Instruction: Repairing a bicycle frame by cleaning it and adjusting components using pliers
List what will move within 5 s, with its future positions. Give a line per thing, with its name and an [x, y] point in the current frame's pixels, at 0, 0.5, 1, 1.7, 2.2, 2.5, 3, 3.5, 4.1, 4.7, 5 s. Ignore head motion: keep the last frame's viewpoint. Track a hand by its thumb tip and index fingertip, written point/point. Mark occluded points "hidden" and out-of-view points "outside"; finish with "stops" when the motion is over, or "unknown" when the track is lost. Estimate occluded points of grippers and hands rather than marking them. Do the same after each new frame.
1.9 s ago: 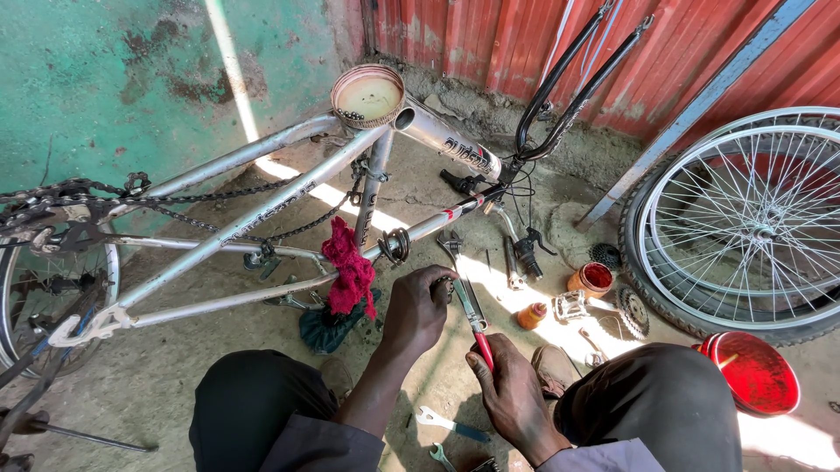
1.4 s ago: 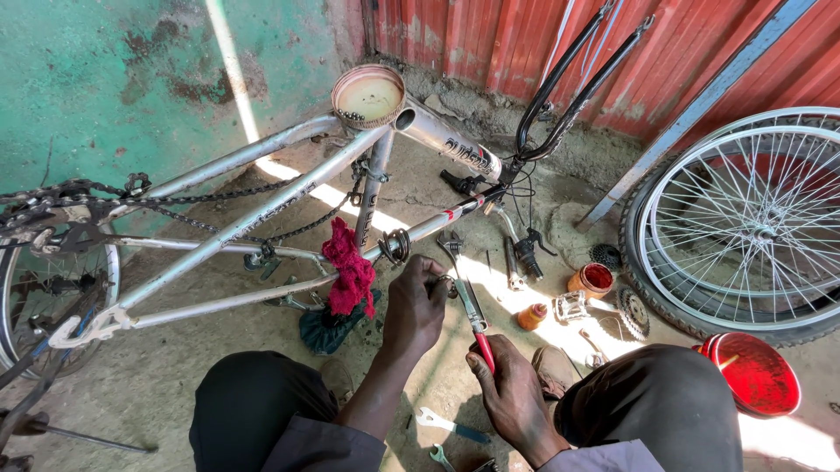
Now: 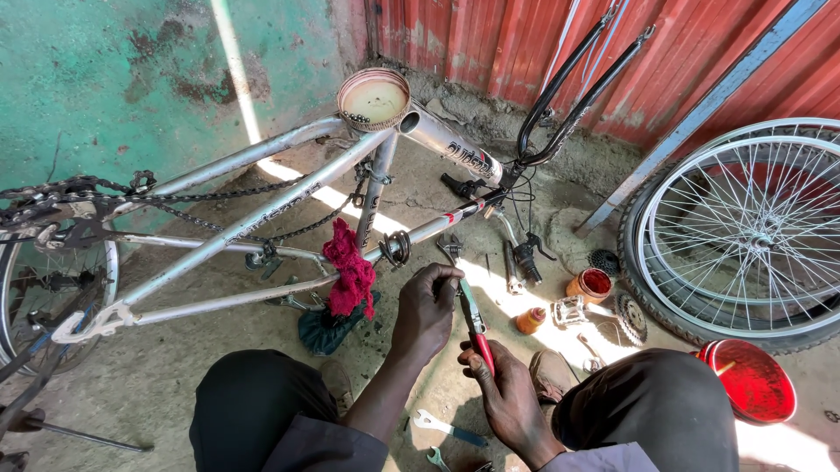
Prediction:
left hand: [453, 285]/[461, 281] [446, 280]/[461, 279] [458, 291]/[466, 273] [460, 296]/[467, 273] [458, 295]/[467, 272] [460, 295]/[470, 273] [466, 294]/[472, 273] stops
right hand: [471, 355]/[465, 354] [477, 350]/[453, 363] [494, 343]/[472, 367] [489, 348]/[468, 370] [494, 346]/[475, 370] [495, 346]/[477, 370] [500, 343]/[466, 348] [502, 341]/[482, 372] [503, 340]/[481, 374] [500, 346]/[486, 373] [498, 346]/[485, 374]

